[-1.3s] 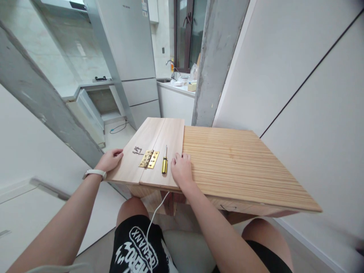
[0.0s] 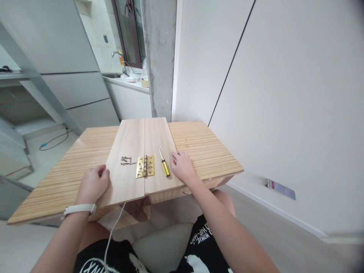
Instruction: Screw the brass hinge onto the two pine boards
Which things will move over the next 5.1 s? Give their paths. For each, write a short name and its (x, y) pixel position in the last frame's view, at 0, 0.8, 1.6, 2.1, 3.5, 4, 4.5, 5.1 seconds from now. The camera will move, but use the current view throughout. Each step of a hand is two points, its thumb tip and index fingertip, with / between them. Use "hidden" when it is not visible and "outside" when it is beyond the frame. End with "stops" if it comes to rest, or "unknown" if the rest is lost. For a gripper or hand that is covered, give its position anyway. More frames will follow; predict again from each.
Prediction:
wide pine board: (128, 153) hidden (148, 147) stops
narrow pine board: (161, 149) (178, 146) (175, 145) stops
brass hinge: (145, 166) (145, 166) (167, 163) (167, 163) (170, 163) (164, 168) (163, 160) (163, 164)
right hand: (172, 159)/(170, 155) (191, 156)/(189, 152) (176, 165)/(178, 157) (175, 176)/(169, 159) (178, 166)/(176, 161) (171, 169)/(170, 166) (168, 166)/(168, 165) (175, 167)/(171, 167)

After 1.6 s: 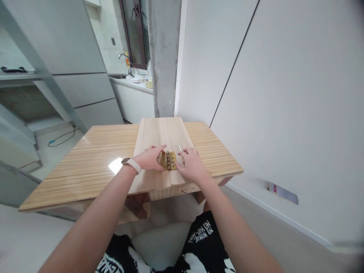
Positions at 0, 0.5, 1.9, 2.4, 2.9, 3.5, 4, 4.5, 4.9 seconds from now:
brass hinge: (168, 161) (168, 161) (170, 160) (167, 163) (166, 155) (166, 159) (169, 166) (170, 170) (167, 156)
left hand: (165, 170)/(169, 147) (165, 171)/(172, 149) (166, 166)/(164, 166) (160, 168)/(159, 165) (159, 164)/(160, 164) (154, 167)/(156, 168) (149, 178)/(153, 181) (149, 180)/(153, 185) (159, 162)/(156, 163)
right hand: (177, 163)/(179, 156) (175, 174)/(170, 157) (179, 164)/(177, 159) (171, 166)/(171, 163) (168, 162)/(168, 162) (175, 163)/(172, 163) (180, 172)/(172, 174) (181, 175)/(171, 178) (174, 158)/(175, 159)

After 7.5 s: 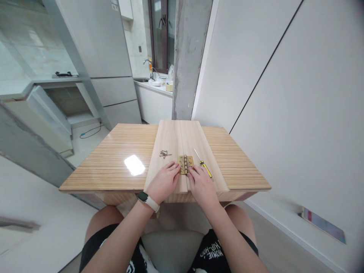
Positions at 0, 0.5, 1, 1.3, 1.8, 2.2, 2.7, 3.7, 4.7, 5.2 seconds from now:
yellow and black screwdriver: (203, 164) (203, 164) (203, 164) (203, 164) (203, 164) (203, 164) (207, 166) (211, 164) stops
small dark screw: hidden hidden hidden hidden hidden hidden hidden (176, 155) (186, 156) (185, 156)
left hand: (180, 174)/(185, 167) (180, 174)/(185, 168) (180, 173)/(185, 167) (179, 174)/(185, 168) (179, 174)/(185, 168) (169, 163)/(171, 160) (163, 157)/(164, 159) (175, 151)/(176, 154) (183, 154)/(187, 157) (183, 154)/(187, 157)
right hand: (190, 174)/(186, 170) (191, 174)/(187, 170) (191, 174)/(186, 169) (191, 174)/(187, 170) (190, 174)/(187, 169) (195, 174)/(194, 166) (202, 169)/(207, 167) (209, 167)/(211, 166) stops

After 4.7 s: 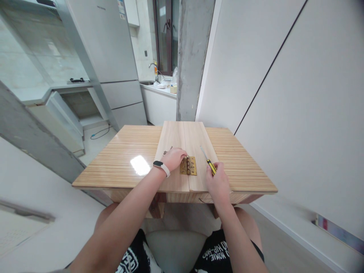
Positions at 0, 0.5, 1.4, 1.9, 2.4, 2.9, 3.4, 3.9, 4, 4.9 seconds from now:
yellow and black screwdriver: (209, 162) (208, 162) (211, 143) (196, 143) (191, 144) (182, 141) (177, 139) (178, 139) (179, 138) (182, 141)
left hand: (184, 154)/(188, 158) (185, 154)/(188, 157) (183, 157)/(185, 155) (182, 157)/(185, 155) (182, 157)/(184, 154) (181, 156)/(184, 154) (180, 156)/(182, 155) (180, 156)/(183, 154) (181, 156)/(183, 155) (187, 148)/(185, 142)
right hand: (210, 167)/(212, 166) (210, 167)/(212, 167) (214, 144)/(221, 139) (200, 141)/(203, 139) (194, 141)/(196, 141) (187, 141)/(185, 136) (184, 138)/(179, 133) (178, 136)/(180, 132) (179, 135)/(179, 130) (180, 135)/(183, 132)

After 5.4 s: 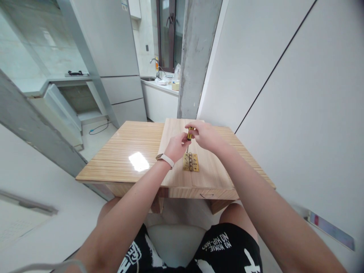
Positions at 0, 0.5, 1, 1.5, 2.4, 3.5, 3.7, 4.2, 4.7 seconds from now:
left hand: (190, 142)/(192, 140) (192, 141)/(192, 138) (191, 143)/(192, 139) (193, 141)/(193, 136) (192, 142)/(193, 136) (191, 143)/(194, 139) (191, 144)/(194, 139) (192, 144)/(193, 142) (192, 151)/(192, 143)
right hand: (192, 131)/(185, 129) (188, 131)/(187, 130) (192, 132)/(186, 132) (189, 131)/(192, 133) (190, 132)/(189, 134) (189, 132)/(188, 131) (191, 135)/(186, 131) (188, 134)/(190, 132) (190, 135)/(185, 131)

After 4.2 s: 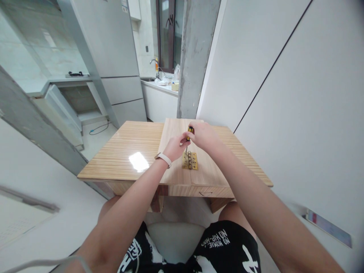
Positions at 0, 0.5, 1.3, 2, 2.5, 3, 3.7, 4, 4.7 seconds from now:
left hand: (190, 143)/(192, 140) (190, 149)/(191, 142) (190, 169)/(187, 150) (189, 170)/(187, 150) (189, 170)/(186, 150) (189, 170)/(186, 150) (189, 170)/(187, 151) stops
right hand: (187, 133)/(188, 131) (188, 133)/(184, 130) (191, 122)/(183, 128) (185, 126)/(184, 129) (186, 126)/(185, 130) (189, 141)/(186, 142) (186, 139)/(183, 139) (186, 138)/(184, 138) (184, 137)/(184, 136)

